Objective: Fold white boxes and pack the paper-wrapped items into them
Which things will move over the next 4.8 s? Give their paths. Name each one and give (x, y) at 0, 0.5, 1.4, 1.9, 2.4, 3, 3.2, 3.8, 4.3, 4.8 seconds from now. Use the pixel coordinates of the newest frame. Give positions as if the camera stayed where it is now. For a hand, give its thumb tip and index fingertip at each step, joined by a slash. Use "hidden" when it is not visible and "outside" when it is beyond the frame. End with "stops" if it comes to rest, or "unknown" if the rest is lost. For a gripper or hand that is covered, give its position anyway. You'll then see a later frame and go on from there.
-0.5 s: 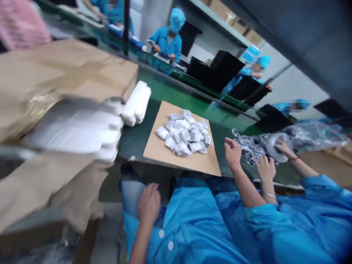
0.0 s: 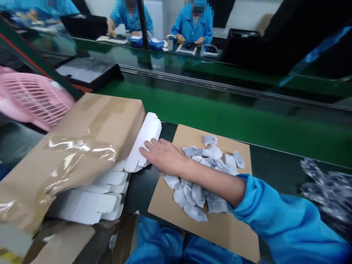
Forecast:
white folding box: (143, 141) (142, 136) outside (197, 255) (203, 230) (196, 237) (189, 237) (186, 239) (188, 241) (160, 234)
right hand: (153, 152)/(145, 147) (144, 157)/(143, 152) outside outside outside/(232, 262) outside outside (213, 256)/(212, 247) (212, 258)/(207, 249) outside/(205, 248)

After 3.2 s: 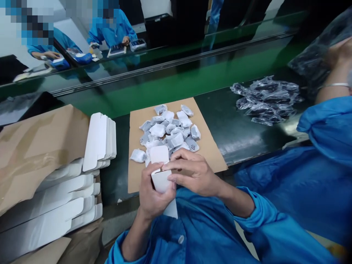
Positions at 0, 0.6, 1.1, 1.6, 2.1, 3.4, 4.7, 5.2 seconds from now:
white folding box: (163, 182) (161, 184) (163, 183) (142, 192) (147, 196) (147, 182) (154, 180) (229, 133)
paper-wrapped item: hidden hidden hidden (165, 161) (165, 161) (191, 156) hidden hidden
left hand: (171, 178)/(161, 165) (167, 178)/(155, 161) (170, 180)/(159, 156) (139, 179)/(123, 171) (149, 201)/(154, 185) (161, 181)/(164, 166) (163, 180)/(168, 173) unknown
right hand: (169, 179)/(162, 171) (155, 168)/(157, 165) (162, 172)/(155, 169) (154, 212)/(153, 169) (163, 194)/(161, 183) (192, 162)/(190, 149) (178, 165)/(176, 151) (222, 115)/(214, 112)

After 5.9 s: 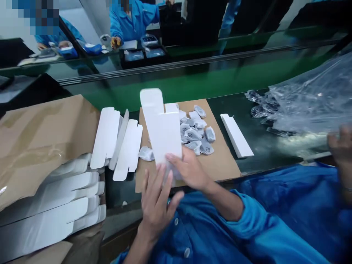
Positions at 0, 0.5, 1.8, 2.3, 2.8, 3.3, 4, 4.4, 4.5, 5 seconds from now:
white folding box: (164, 134) (164, 178) (165, 180) (164, 208) (168, 203) (166, 205) (144, 190) (166, 176) (167, 175) (162, 176)
paper-wrapped item: (165, 162) (165, 162) (165, 162) (165, 162) (165, 162) (165, 162) (164, 165) (207, 167) (211, 168) (198, 183)
left hand: (168, 188)/(160, 173) (150, 178)/(154, 175) (160, 214)/(128, 184) (173, 204)/(166, 187) (176, 200)/(167, 182) (173, 208)/(159, 181) (112, 181)/(107, 181) (143, 172)/(133, 165) (160, 179)/(157, 167) (173, 190)/(188, 194)
right hand: (165, 157)/(160, 148) (180, 189)/(174, 163) (184, 194)/(184, 170) (177, 180)/(169, 177) (168, 188)/(164, 183) (170, 206)/(163, 198) (163, 170)/(162, 172) (214, 171)/(213, 164) (214, 172)/(212, 166) (202, 189)/(195, 177)

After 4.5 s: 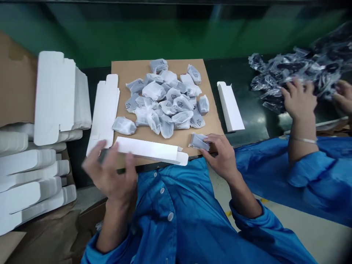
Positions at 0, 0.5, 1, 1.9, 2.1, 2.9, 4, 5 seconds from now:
white folding box: (150, 150) (144, 151) (142, 153) (220, 104) (219, 100) stops
white folding box: (103, 114) (103, 114) (103, 114) (102, 114) (107, 110) (156, 159) (167, 161) (139, 163)
paper-wrapped item: (200, 142) (185, 157) hidden hidden hidden hidden hidden hidden
left hand: (141, 155)/(135, 142) (157, 164)/(174, 167) (163, 158)/(173, 157) (96, 134)/(87, 125) (111, 136)/(102, 130) (125, 161)/(118, 142) (139, 171)/(148, 158) (160, 177)/(118, 147)
right hand: (203, 146)/(202, 140) (190, 162)/(183, 152) (175, 157)/(175, 140) (217, 81)/(209, 78) (209, 85)/(202, 79) (173, 179)/(164, 161) (172, 171)/(156, 152) (159, 180)/(152, 149)

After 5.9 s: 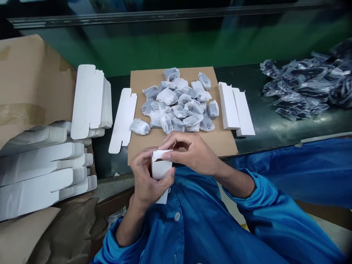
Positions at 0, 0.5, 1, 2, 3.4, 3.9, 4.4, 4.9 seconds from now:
white folding box: (162, 172) (159, 172) (120, 173) (145, 156) (138, 166) (279, 116) (261, 114) (261, 114)
white folding box: (123, 120) (123, 120) (123, 120) (123, 120) (123, 120) (127, 116) (122, 110) (164, 157)
paper-wrapped item: (140, 127) (140, 127) (134, 130) (201, 143) hidden hidden hidden hidden
left hand: (172, 166)/(149, 145) (168, 170)/(159, 145) (102, 158)/(87, 158) (159, 158)/(178, 156) (168, 157)/(177, 149) (134, 130)/(119, 116) (126, 133)/(124, 128) (140, 155)/(138, 151)
right hand: (161, 158)/(160, 152) (164, 168)/(158, 167) (134, 127)/(131, 128) (203, 153)/(200, 140) (167, 155)/(167, 135) (291, 82)/(277, 82) (159, 144)/(154, 122) (177, 167)/(170, 148)

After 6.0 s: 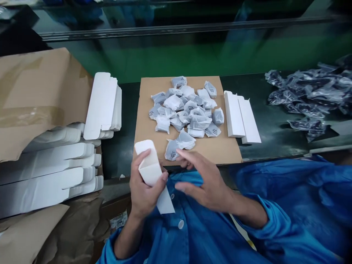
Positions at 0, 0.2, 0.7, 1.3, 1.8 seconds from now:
white folding box: (154, 176) (160, 185) (165, 178) (156, 177) (146, 174)
left hand: (168, 172)/(150, 153) (169, 178)/(161, 164) (177, 177)/(166, 163) (167, 176)/(152, 161) (161, 171)/(134, 157)
right hand: (169, 197)/(162, 162) (172, 171)/(163, 165) (160, 169)/(159, 163) (158, 155)/(159, 155) (161, 195)/(153, 166)

